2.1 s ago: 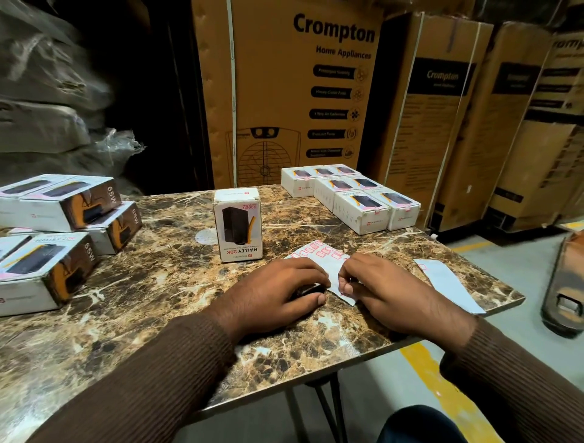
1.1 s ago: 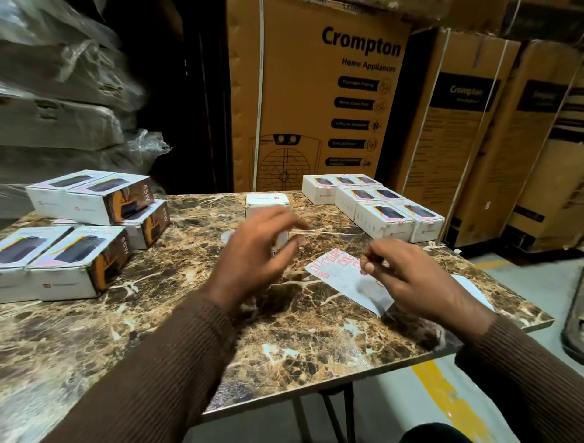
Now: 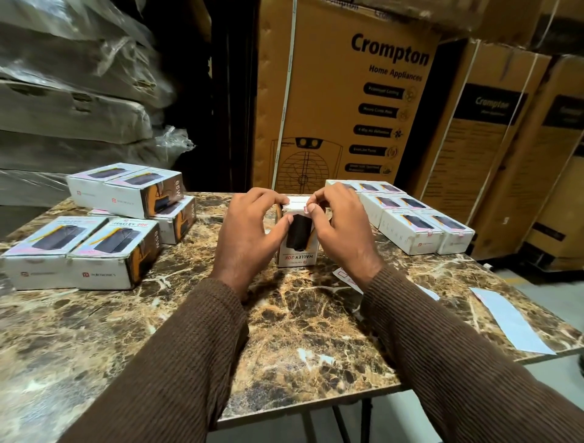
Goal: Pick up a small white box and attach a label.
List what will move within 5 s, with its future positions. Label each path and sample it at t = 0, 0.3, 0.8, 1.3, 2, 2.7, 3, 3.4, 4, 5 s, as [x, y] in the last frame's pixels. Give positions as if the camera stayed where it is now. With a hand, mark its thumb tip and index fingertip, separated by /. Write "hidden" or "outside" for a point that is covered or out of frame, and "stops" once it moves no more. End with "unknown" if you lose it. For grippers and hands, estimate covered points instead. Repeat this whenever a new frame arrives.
small white power bank box: [297, 232] [297, 232] [301, 234] [302, 234] [303, 233] [303, 233] [303, 233] [305, 233] [310, 229] [304, 241]
left hand: [288, 214]/[283, 201] [286, 214]/[283, 201] [285, 217]/[283, 200] [284, 219]/[283, 200] [285, 220]/[284, 200] [284, 220]/[283, 200] [285, 221]/[284, 199] [285, 227]/[284, 197] [291, 245]/[280, 221] [279, 232]/[270, 216]
right hand: [313, 204]/[312, 207] [312, 205]/[311, 205] [312, 209]/[311, 200] [312, 209]/[307, 197] [310, 210]/[307, 206] [313, 210]/[311, 207] [314, 209]/[310, 206] [318, 208]/[313, 203] [317, 215]/[317, 198] [325, 225]/[333, 236]

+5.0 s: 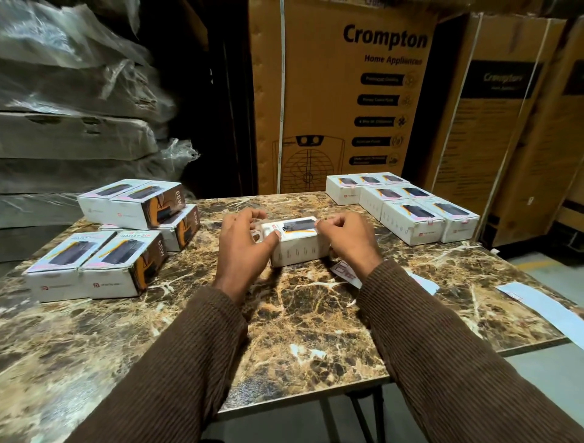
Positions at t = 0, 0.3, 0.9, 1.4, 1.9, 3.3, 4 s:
small white power bank box: [295, 240] [307, 240] [325, 221] [352, 206] [357, 206] [358, 200] [357, 200]
left hand: [274, 232]/[264, 217] [305, 239]/[302, 237] [322, 234]/[317, 215] [357, 221]/[354, 202] [357, 220]/[354, 202] [363, 224]/[356, 196] [317, 237]/[311, 210]
right hand: [320, 222]/[330, 233] [303, 214]/[302, 207] [346, 223]/[343, 217] [371, 203]/[367, 197] [367, 211]/[368, 200] [367, 209]/[367, 199] [335, 209]/[339, 219]

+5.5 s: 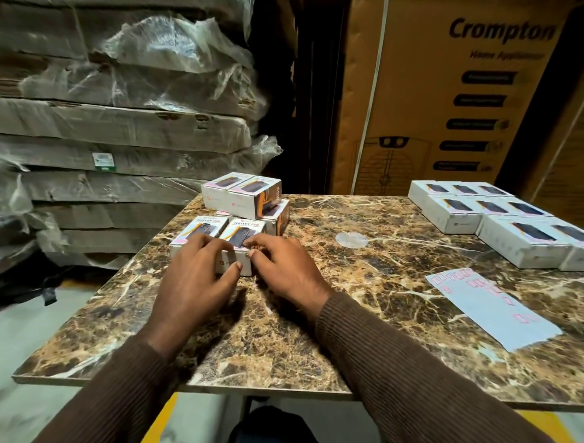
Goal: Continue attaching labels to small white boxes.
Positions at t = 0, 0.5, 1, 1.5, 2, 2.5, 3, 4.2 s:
small white power bank box: [241, 243] [261, 253] [358, 268] [359, 267] [373, 250] [376, 240] [381, 247] [391, 241]
left hand: [238, 265]/[231, 249] [254, 246]/[248, 236] [363, 268]/[360, 253] [358, 241]/[349, 235] [377, 226]/[369, 213] [378, 227]/[368, 206] [384, 220]/[378, 216] [372, 219]/[376, 209]
right hand: [252, 247]/[246, 242] [282, 251]/[275, 256] [396, 261]/[394, 268] [379, 238]/[378, 227] [393, 231]/[396, 206] [404, 221]/[401, 205] [416, 207]/[404, 208] [405, 217]/[405, 215]

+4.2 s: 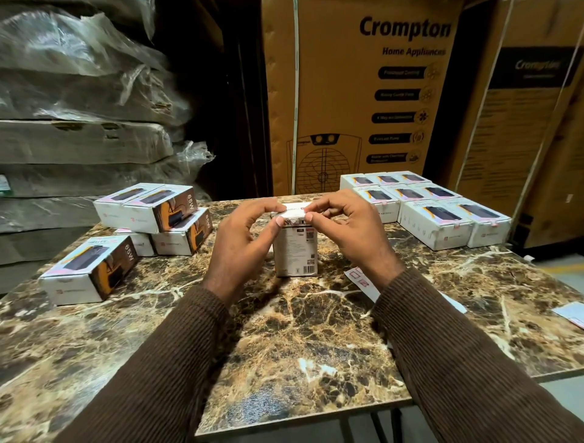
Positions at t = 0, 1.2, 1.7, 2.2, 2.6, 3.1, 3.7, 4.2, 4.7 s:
small white power bank box: [295, 241] [303, 242] [303, 242] [303, 242] [303, 242] [303, 242] [303, 242] [282, 244] [275, 246]
white sheet of red-bordered labels: [365, 284] [409, 298] [403, 297] [403, 297] [402, 295] [403, 297] [370, 291] stops
tiny red-bordered label: hidden hidden hidden hidden [428, 293] [434, 292] [420, 267] [308, 212] [292, 211]
left hand: [276, 219]/[281, 208] [392, 329]/[404, 298] [393, 325]/[399, 300] [392, 324]/[395, 302] [393, 325]/[396, 301] [391, 325]/[392, 301] [338, 247]/[341, 239] [288, 227]/[288, 205] [285, 223]/[286, 208]
right hand: [310, 213]/[310, 211] [431, 287]/[422, 283] [430, 299]/[427, 300] [433, 291]/[429, 298] [432, 284]/[433, 295] [441, 279]/[437, 291] [423, 260]/[420, 270] [313, 207]/[311, 216] [297, 204]/[298, 212]

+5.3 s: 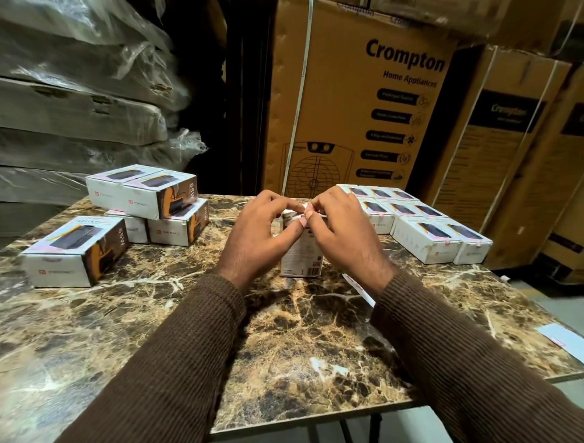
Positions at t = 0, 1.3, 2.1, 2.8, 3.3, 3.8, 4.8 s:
left hand: [303, 217]/[302, 208] [303, 221]/[292, 197] stops
right hand: [311, 207]/[310, 212] [313, 216]/[310, 204] [309, 216]/[306, 213] [310, 217]/[308, 215] [310, 219]/[309, 215] [311, 219]/[310, 213] [315, 219]/[310, 215]

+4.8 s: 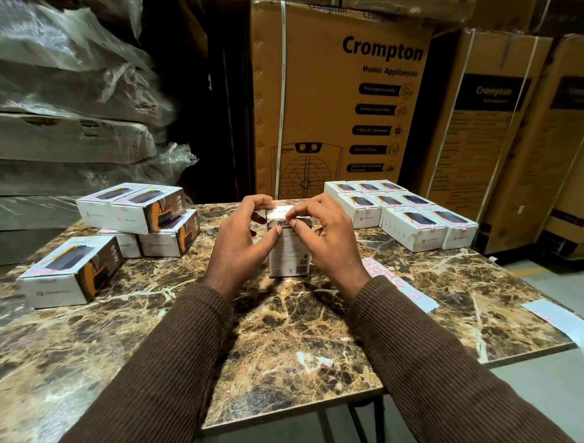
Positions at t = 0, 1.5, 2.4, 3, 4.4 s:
white sheet of red-bordered labels: [399, 285] [399, 285] [399, 285] [399, 285] [387, 292]
left hand: [279, 226]/[272, 203] [278, 259]/[262, 236] [268, 224]/[262, 206] [306, 241]/[305, 226] [378, 321]/[378, 300]
right hand: [295, 219]/[290, 215] [301, 241]/[308, 235] [308, 220]/[308, 206] [385, 184]/[385, 171] [398, 277]/[397, 278]

